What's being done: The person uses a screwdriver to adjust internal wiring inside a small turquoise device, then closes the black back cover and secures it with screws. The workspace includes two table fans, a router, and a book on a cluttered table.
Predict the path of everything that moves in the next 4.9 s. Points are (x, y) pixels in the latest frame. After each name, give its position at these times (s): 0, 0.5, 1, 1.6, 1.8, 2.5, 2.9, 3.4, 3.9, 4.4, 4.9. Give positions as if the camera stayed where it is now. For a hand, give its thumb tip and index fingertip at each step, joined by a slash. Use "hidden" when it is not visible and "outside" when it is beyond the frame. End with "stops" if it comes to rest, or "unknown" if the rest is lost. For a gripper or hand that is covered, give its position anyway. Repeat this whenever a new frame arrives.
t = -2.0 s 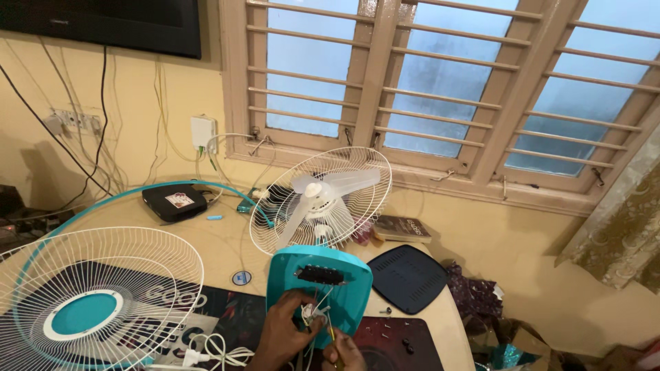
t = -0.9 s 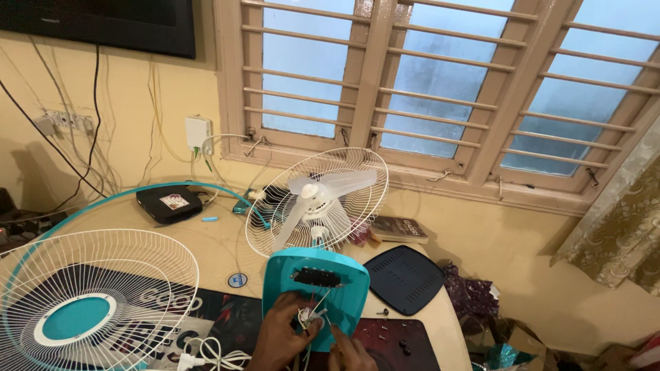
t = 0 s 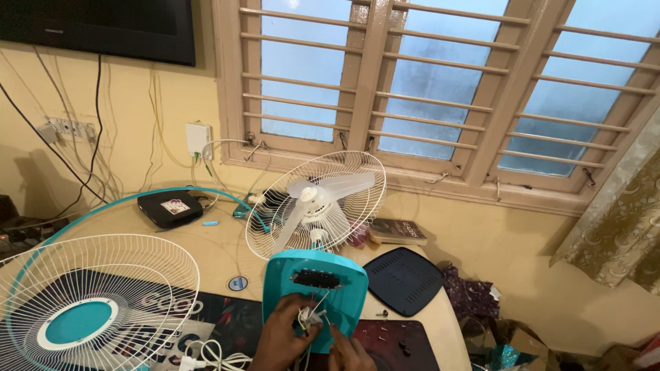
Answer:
right hand: (336, 348)/(333, 323) (337, 348)/(333, 327) (336, 348)/(329, 328) (333, 335)/(333, 320) (334, 340)/(333, 324) (336, 332)/(319, 326) (339, 343)/(342, 324) (337, 349)/(336, 333) (336, 346)/(335, 325) (331, 340)/(330, 318) (334, 338)/(332, 329)

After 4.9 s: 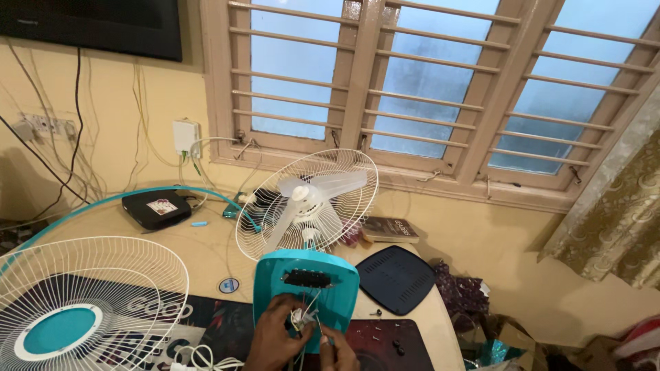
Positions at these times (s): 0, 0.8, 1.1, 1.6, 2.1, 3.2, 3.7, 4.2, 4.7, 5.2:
right hand: (328, 337)/(325, 329) (339, 335)/(339, 324) (334, 345)/(329, 324) (333, 345)/(329, 327) (331, 342)/(326, 322) (330, 336)/(322, 327) (334, 343)/(334, 326) (329, 345)/(326, 330) (326, 341)/(323, 324) (324, 337)/(320, 330)

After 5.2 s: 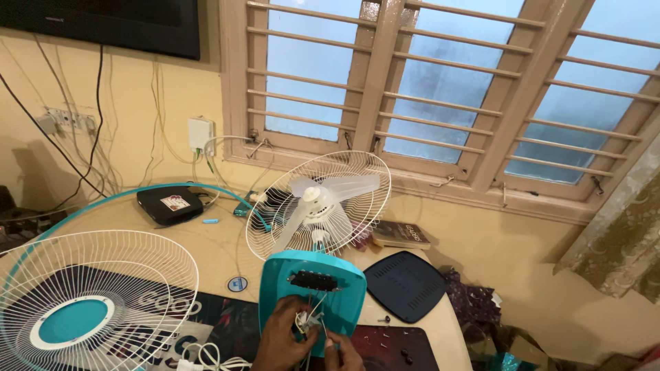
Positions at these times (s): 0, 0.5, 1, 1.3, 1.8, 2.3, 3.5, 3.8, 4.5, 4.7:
yellow-handled screwdriver: (328, 339) (325, 340) (333, 339) (345, 336) (334, 330) (334, 330) (328, 337) (340, 335) (385, 340) (390, 336)
left hand: (316, 329)/(308, 307) (317, 328)/(308, 307) (316, 329)/(309, 308) (315, 329)/(311, 305) (316, 329)/(312, 305) (316, 328)/(312, 304) (314, 329)/(308, 305) (313, 328)/(309, 297) (300, 335)/(288, 300) (307, 340)/(302, 318)
right hand: (332, 340)/(328, 333) (334, 332)/(316, 323) (343, 331)/(333, 332) (349, 341)/(351, 335) (337, 343)/(342, 340) (338, 341)/(336, 327) (334, 334)/(326, 331) (344, 338)/(338, 336) (378, 335)/(378, 329) (382, 332)/(383, 325)

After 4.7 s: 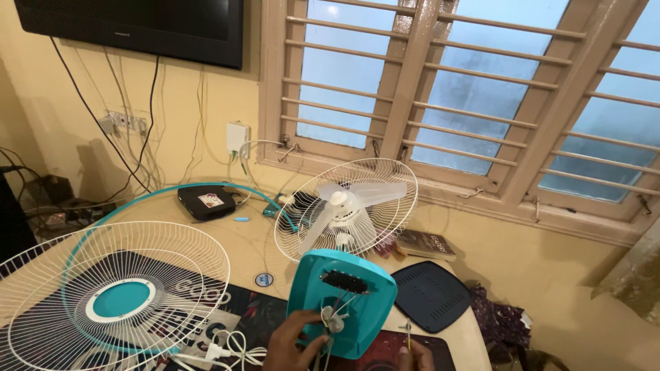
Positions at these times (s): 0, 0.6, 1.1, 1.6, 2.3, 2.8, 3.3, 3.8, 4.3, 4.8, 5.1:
yellow-handled screwdriver: (408, 345) (384, 353) (374, 358) (368, 359) hidden hidden hidden hidden hidden hidden hidden
left hand: (325, 339)/(321, 316) (318, 315)/(319, 298) (319, 320)/(316, 298) (283, 301)/(277, 287) (314, 280)/(310, 269) (309, 303)/(283, 290) (400, 363)/(406, 355) (404, 356)/(404, 328) (408, 307)/(394, 281) (397, 302)/(382, 279) (393, 296)/(382, 277)
right hand: (400, 340)/(402, 333) (376, 348)/(377, 335) (375, 358)/(376, 339) (376, 351)/(378, 338) (372, 336)/(376, 318) (428, 336)/(429, 326) (435, 331)/(433, 316) (423, 335)/(433, 336) (432, 327)/(456, 327) (436, 332)/(448, 329) (440, 329)/(449, 329)

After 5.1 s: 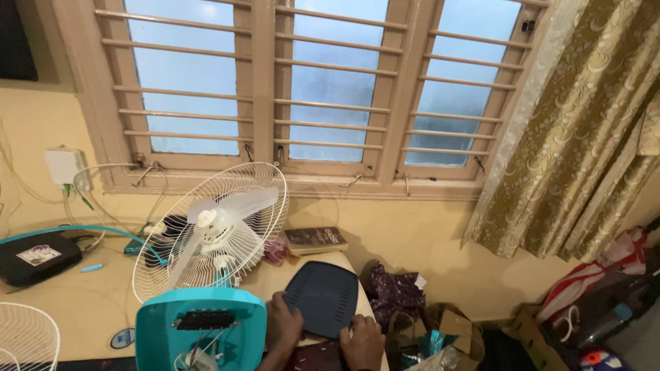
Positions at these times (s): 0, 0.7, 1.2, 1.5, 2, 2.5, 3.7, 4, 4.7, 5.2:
black plastic back cover: (321, 299) (323, 287) (343, 280) (342, 289) (324, 297) (352, 364) (334, 334) (320, 340) (291, 343) (259, 353)
left hand: (296, 307)/(281, 290) (301, 299)/(288, 287) (308, 296)/(298, 275) (308, 312)/(294, 277) (261, 334)/(262, 308) (274, 364)/(283, 355) (130, 350)/(111, 336) (173, 348)/(143, 324) (197, 331)/(199, 328) (202, 332)/(204, 332)
right hand: (346, 326)/(355, 322) (353, 312)/(361, 308) (369, 312)/(370, 308) (380, 309)/(376, 301) (376, 306)/(358, 297) (404, 320)/(354, 318) (386, 321)/(382, 308) (372, 324)/(362, 310) (352, 326)/(339, 315) (325, 332)/(319, 326)

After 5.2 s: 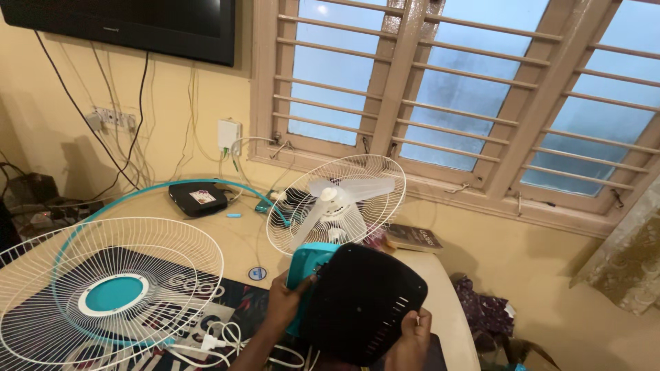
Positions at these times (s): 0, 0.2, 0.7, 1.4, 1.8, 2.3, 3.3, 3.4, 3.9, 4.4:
black plastic back cover: (363, 304) (351, 305) (340, 306) (339, 306) (338, 306) (335, 306) (333, 309) (334, 310) (335, 308) (339, 307)
left hand: (312, 279)/(311, 280) (307, 285)/(308, 271) (309, 276)/(295, 239) (309, 270)/(298, 243) (311, 264)/(310, 245) (311, 255)/(314, 245) (307, 260)/(306, 241) (307, 259)/(307, 240) (310, 261)/(308, 239) (313, 256)/(314, 243)
right hand: (412, 309)/(407, 304) (401, 308)/(396, 302) (385, 308)/(386, 303) (381, 305)/(386, 306) (381, 304)/(384, 309) (379, 303)/(381, 308) (376, 312)/(377, 307) (375, 311)/(376, 309) (376, 309)/(380, 311) (377, 308)/(384, 314)

